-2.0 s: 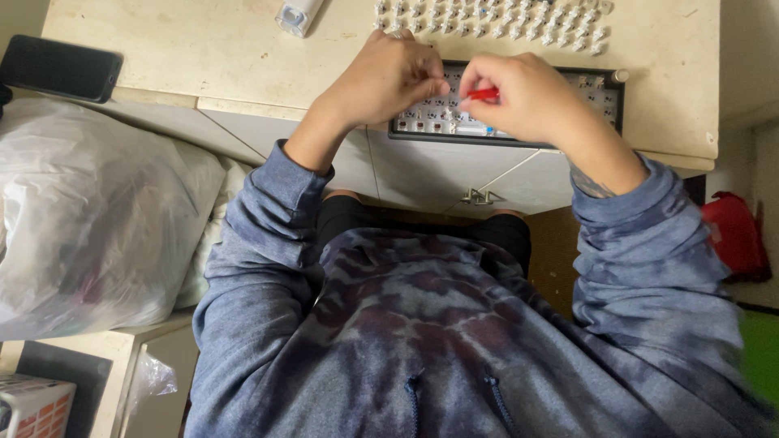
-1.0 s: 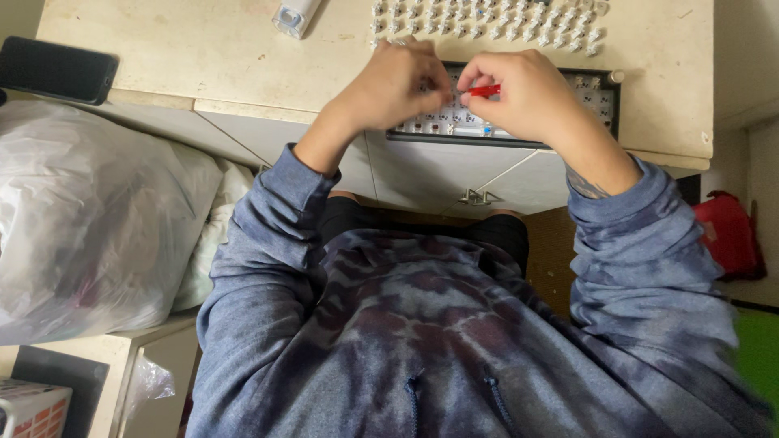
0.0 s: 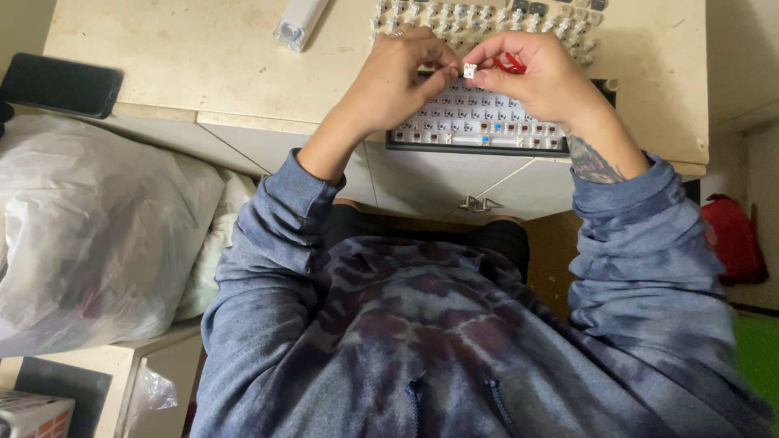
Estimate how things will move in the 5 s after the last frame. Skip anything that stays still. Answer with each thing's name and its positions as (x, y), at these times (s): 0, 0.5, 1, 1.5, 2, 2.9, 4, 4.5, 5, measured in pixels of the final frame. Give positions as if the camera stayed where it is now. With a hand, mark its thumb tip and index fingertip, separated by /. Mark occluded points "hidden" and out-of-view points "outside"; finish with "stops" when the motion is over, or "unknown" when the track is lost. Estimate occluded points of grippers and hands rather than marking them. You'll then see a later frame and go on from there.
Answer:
red switch puller: (508, 64) (482, 53) (454, 44) (449, 46) (453, 45) (514, 114) (480, 131) stops
small white keyboard switch: (469, 71) (457, 49) (440, 47) (434, 52) (436, 54) (430, 60) stops
left hand: (454, 76)/(453, 69) (450, 48)/(441, 46) (414, 28)/(409, 25) (412, 47)/(408, 41) (413, 52)/(410, 46) (476, 111)/(472, 102) (465, 165)/(449, 70) (464, 167)/(452, 74) (463, 171)/(450, 79)
right hand: (476, 79)/(470, 66) (462, 55)/(457, 44) (442, 52)/(446, 41) (440, 60)/(442, 48) (448, 59)/(447, 47) (485, 125)/(499, 109) (483, 140)/(489, 131) (486, 135)/(494, 116) (487, 137)/(494, 119)

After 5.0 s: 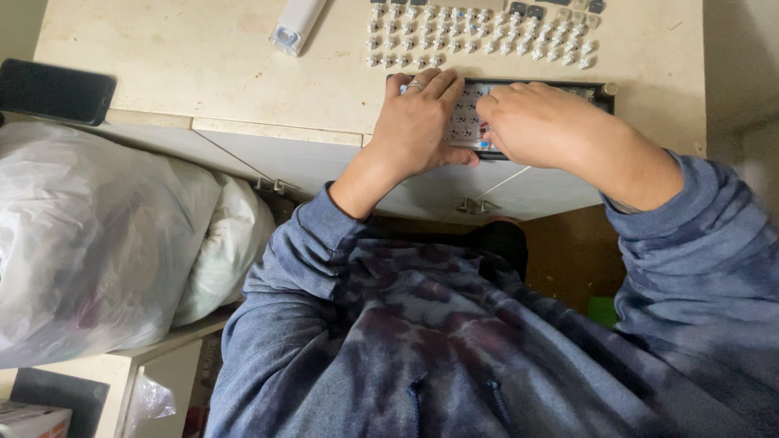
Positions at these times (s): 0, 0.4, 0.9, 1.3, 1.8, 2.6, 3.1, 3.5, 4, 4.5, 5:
left hand: (468, 170)/(456, 78) (467, 168)/(456, 77) (467, 169)/(455, 78) (469, 170)/(455, 79) (469, 169)/(455, 79) (470, 171)/(457, 80) (471, 172)/(460, 79) (473, 164)/(479, 106) (475, 164)/(477, 124) stops

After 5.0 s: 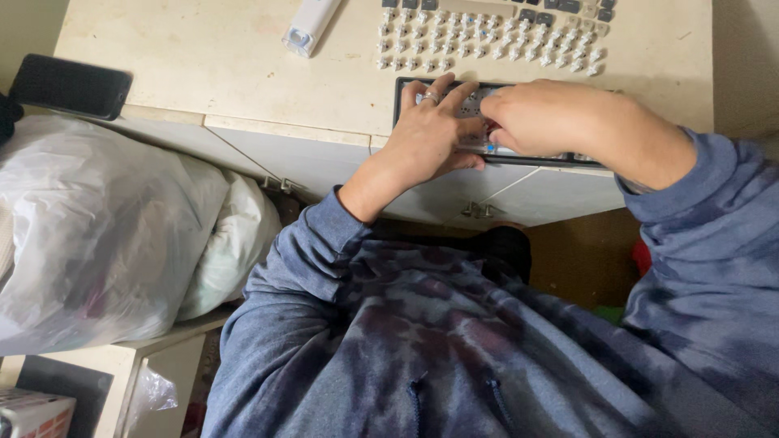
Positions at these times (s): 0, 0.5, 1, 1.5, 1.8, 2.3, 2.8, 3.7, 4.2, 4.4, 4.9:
right hand: (496, 138)/(504, 125) (498, 144)/(505, 127) (500, 124)/(502, 113) (496, 126)/(499, 116) (494, 125)/(497, 119) (495, 136)/(502, 122) (507, 140)/(513, 117) (497, 131)/(503, 122) (496, 137)/(499, 99) (497, 137)/(502, 112) (491, 143)/(494, 111)

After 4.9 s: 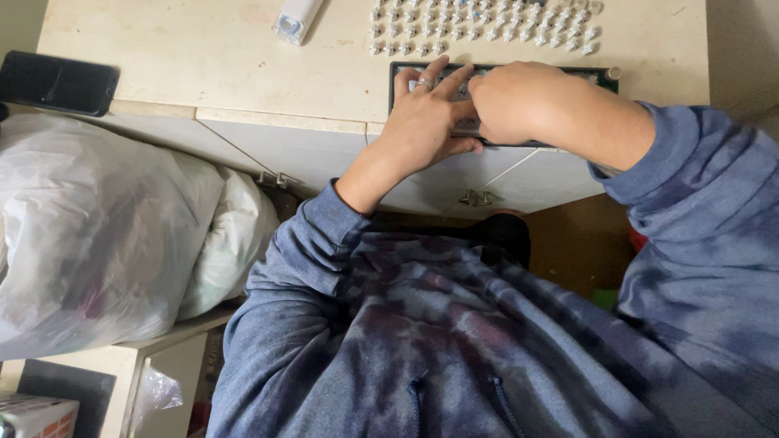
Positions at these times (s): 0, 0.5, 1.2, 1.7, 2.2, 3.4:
red switch puller: hidden (496, 99) (513, 55) (516, 50) (514, 53) (509, 113)
small white keyboard switch: hidden (484, 108) (483, 62) (473, 21) hidden (455, 44)
left hand: (477, 154)/(478, 112) (475, 154)/(472, 116) (483, 74)/(476, 61) (464, 38)/(465, 24) (446, 41)/(442, 35) (482, 155)/(489, 70)
right hand: (487, 128)/(490, 96) (502, 115)/(502, 99) (496, 78)/(500, 48) (497, 70)/(498, 43) (499, 72)/(496, 37) (514, 118)/(515, 98)

